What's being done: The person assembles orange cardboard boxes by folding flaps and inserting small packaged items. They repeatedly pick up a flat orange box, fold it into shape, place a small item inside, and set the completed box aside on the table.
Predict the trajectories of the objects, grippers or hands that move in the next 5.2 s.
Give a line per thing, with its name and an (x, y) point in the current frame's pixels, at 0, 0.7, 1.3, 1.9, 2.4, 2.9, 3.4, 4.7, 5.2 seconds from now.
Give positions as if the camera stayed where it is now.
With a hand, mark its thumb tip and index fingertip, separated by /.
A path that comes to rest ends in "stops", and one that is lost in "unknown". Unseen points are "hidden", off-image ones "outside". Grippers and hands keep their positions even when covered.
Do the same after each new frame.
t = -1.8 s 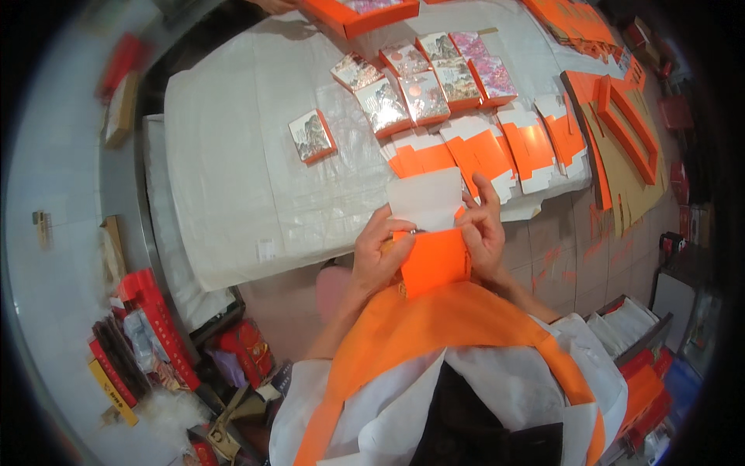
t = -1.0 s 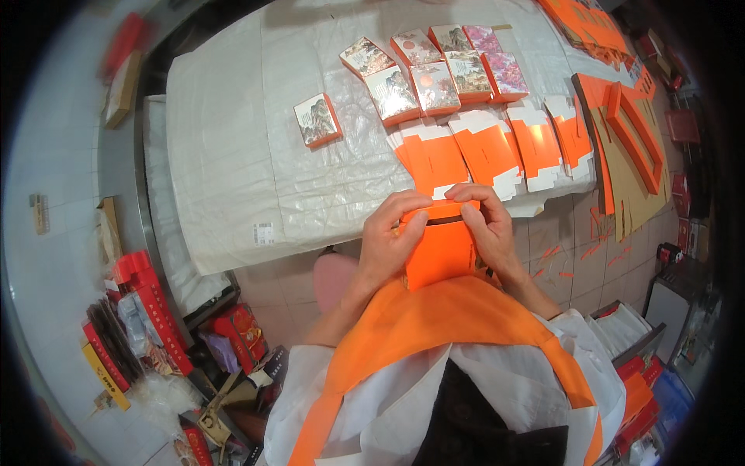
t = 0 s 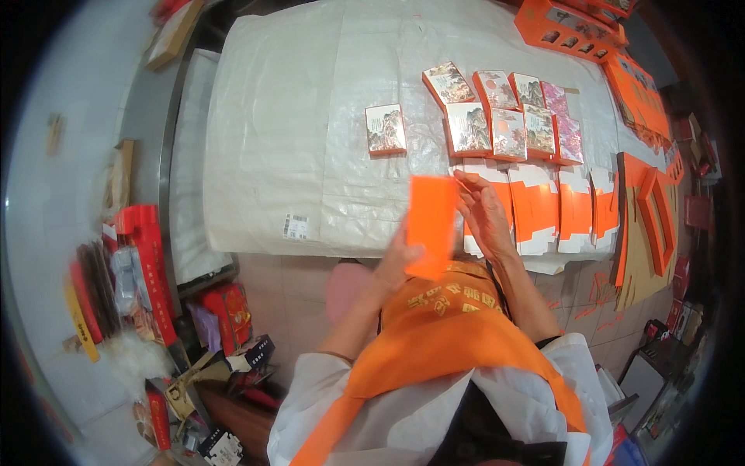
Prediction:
orange box with pink blossom picture: (431, 225) (364, 127) stops
orange box with golden landscape picture: (575, 210) (575, 210) (574, 205) (573, 206) (601, 212) (577, 208) (579, 260) (591, 226) (600, 275)
left hand: (419, 244)/(417, 203) (359, 152)/(343, 140) (536, 242)/(532, 230) (556, 211)/(547, 201) (590, 212)/(584, 220) (550, 196)/(558, 205) (574, 239)/(573, 242) (581, 234)/(571, 221) (585, 281)/(569, 226)
right hand: (488, 190)/(471, 184) (521, 278)/(518, 276) (551, 231)/(567, 217) (556, 234)/(565, 219) (588, 250)/(584, 243) (582, 243)/(577, 232) (590, 265)/(591, 244) (561, 257)/(558, 241) (613, 250)/(615, 224)

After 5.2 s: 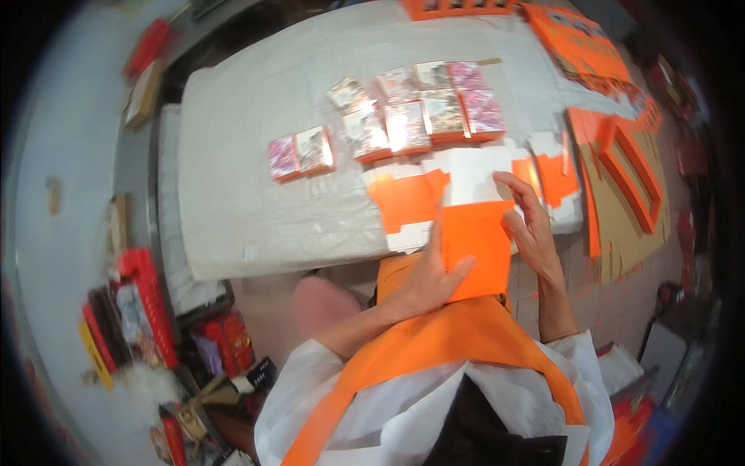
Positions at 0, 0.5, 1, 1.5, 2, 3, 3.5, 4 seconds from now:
orange box with golden landscape picture: (475, 247) (487, 272) (497, 270) (491, 271) (472, 282) (249, 301) (248, 249) (299, 203)
wrapped mooncake with black lettering: hidden hidden hidden hidden hidden (237, 187) (251, 207) hidden
left hand: (471, 258)/(439, 201) (463, 238)/(464, 241) (492, 233)/(479, 217) (477, 228)/(482, 214) (452, 241)/(455, 234) (235, 315)/(240, 316) (228, 263)/(228, 261) (277, 223)/(272, 212)
right hand: (516, 214)/(511, 183) (518, 225)/(509, 219) (531, 220)/(522, 211) (520, 216)/(506, 211) (496, 221)/(481, 234) (230, 217)/(237, 211) (249, 212)/(253, 208) (314, 189)/(304, 166)

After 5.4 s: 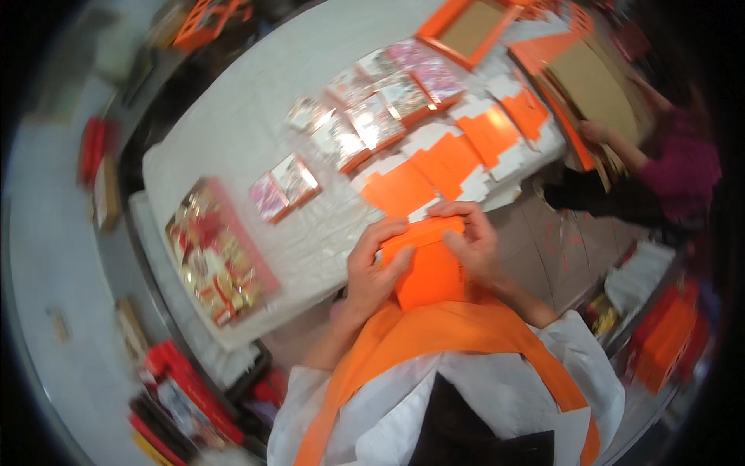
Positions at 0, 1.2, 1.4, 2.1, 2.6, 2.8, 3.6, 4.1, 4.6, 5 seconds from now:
orange box with pink blossom picture: (268, 197) (268, 197) (268, 197) (268, 197) (250, 209) (241, 215) stops
orange box with grey mountain picture: (296, 179) (296, 179) (296, 179) (296, 179) (280, 188) (270, 195) stops
orange box with golden landscape picture: (427, 263) (409, 263) (399, 260) (307, 187) (300, 172) (290, 177) stops
left hand: (403, 248)/(399, 230) (391, 249)/(391, 238) (381, 246)/(375, 233) (322, 202)/(308, 192) (305, 206)/(286, 184) (291, 216)/(274, 194) (286, 220)/(271, 198) (351, 257)/(337, 242) (408, 237)/(395, 222) (424, 228)/(411, 213)
right hand: (443, 238)/(441, 217) (435, 221)/(424, 233) (418, 220)/(405, 220) (331, 218)/(333, 188) (310, 178)/(317, 163) (301, 178)/(305, 168) (325, 204)/(328, 194) (520, 137)/(530, 127) (514, 128)/(522, 117) (535, 110)/(536, 113)

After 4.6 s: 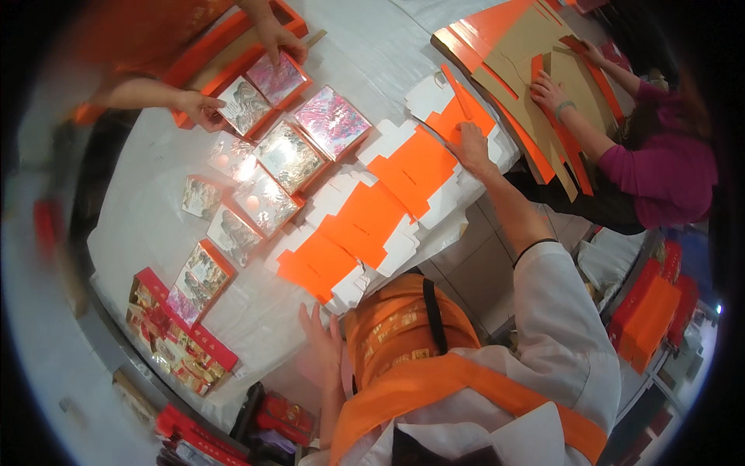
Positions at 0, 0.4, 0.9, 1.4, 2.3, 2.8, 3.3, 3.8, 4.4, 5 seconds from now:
orange box with red sun picture: (317, 264) (316, 268) (250, 309) (271, 335) (295, 403) (300, 410) (294, 413) (294, 420) (297, 415) (251, 409)
left hand: (334, 317)/(317, 303) (344, 316)/(328, 301) (224, 360)/(228, 336) (229, 367)/(237, 345) (269, 428)/(233, 393) (245, 422)/(216, 397) (248, 426)/(235, 417) (245, 426)/(241, 415) (248, 424)/(246, 416) (224, 424)/(218, 410)
right hand: (450, 144)/(460, 127) (477, 120)/(478, 122) (290, 351)/(280, 337) (270, 375)/(259, 356) (268, 415)/(262, 393) (264, 411)/(237, 363) (266, 414)/(248, 402) (262, 424)/(248, 421) (259, 410)/(257, 410) (203, 401)/(196, 393)

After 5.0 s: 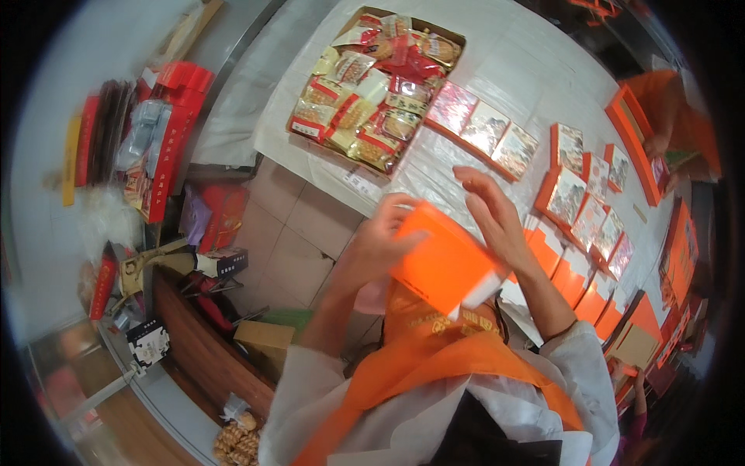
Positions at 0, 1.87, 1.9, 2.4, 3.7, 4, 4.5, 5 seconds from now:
orange box with red sun picture: (440, 259) (522, 291) (522, 301) (519, 339) (517, 341) (514, 341) (515, 340) (555, 310)
left hand: (422, 232)/(415, 205) (474, 277)/(469, 250) (480, 290)/(477, 262) (513, 290)/(519, 288) (518, 300)/(526, 294) (516, 302)/(522, 292) (514, 298)/(521, 293) (535, 314)/(541, 296)
right hand: (470, 200)/(462, 179) (555, 261)/(548, 244) (559, 266)/(552, 250) (545, 312)/(541, 295) (551, 314)/(545, 305) (550, 311)/(540, 302) (545, 314)/(534, 307) (577, 267)/(571, 251)

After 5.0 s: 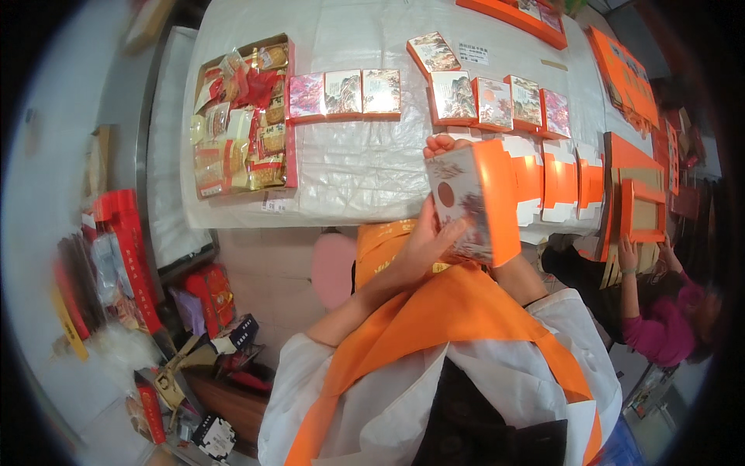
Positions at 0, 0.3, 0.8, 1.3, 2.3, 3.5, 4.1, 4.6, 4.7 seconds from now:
orange box with red sun picture: (471, 204) (446, 198) (411, 106) (420, 107) (420, 99) stops
left hand: (458, 221)/(461, 200) (446, 209)/(447, 188) (408, 127)/(394, 110) (408, 124)/(400, 112) (407, 95)/(400, 78) (459, 201)/(449, 184) (453, 186)/(443, 171) (453, 170)/(445, 164) (458, 167)/(452, 168)
right hand: (468, 148)/(452, 138) (450, 154)/(436, 152) (431, 131)/(423, 134) (440, 128)/(431, 133) (428, 121)/(423, 125) (469, 210)/(473, 191) (473, 215)/(474, 192) stops

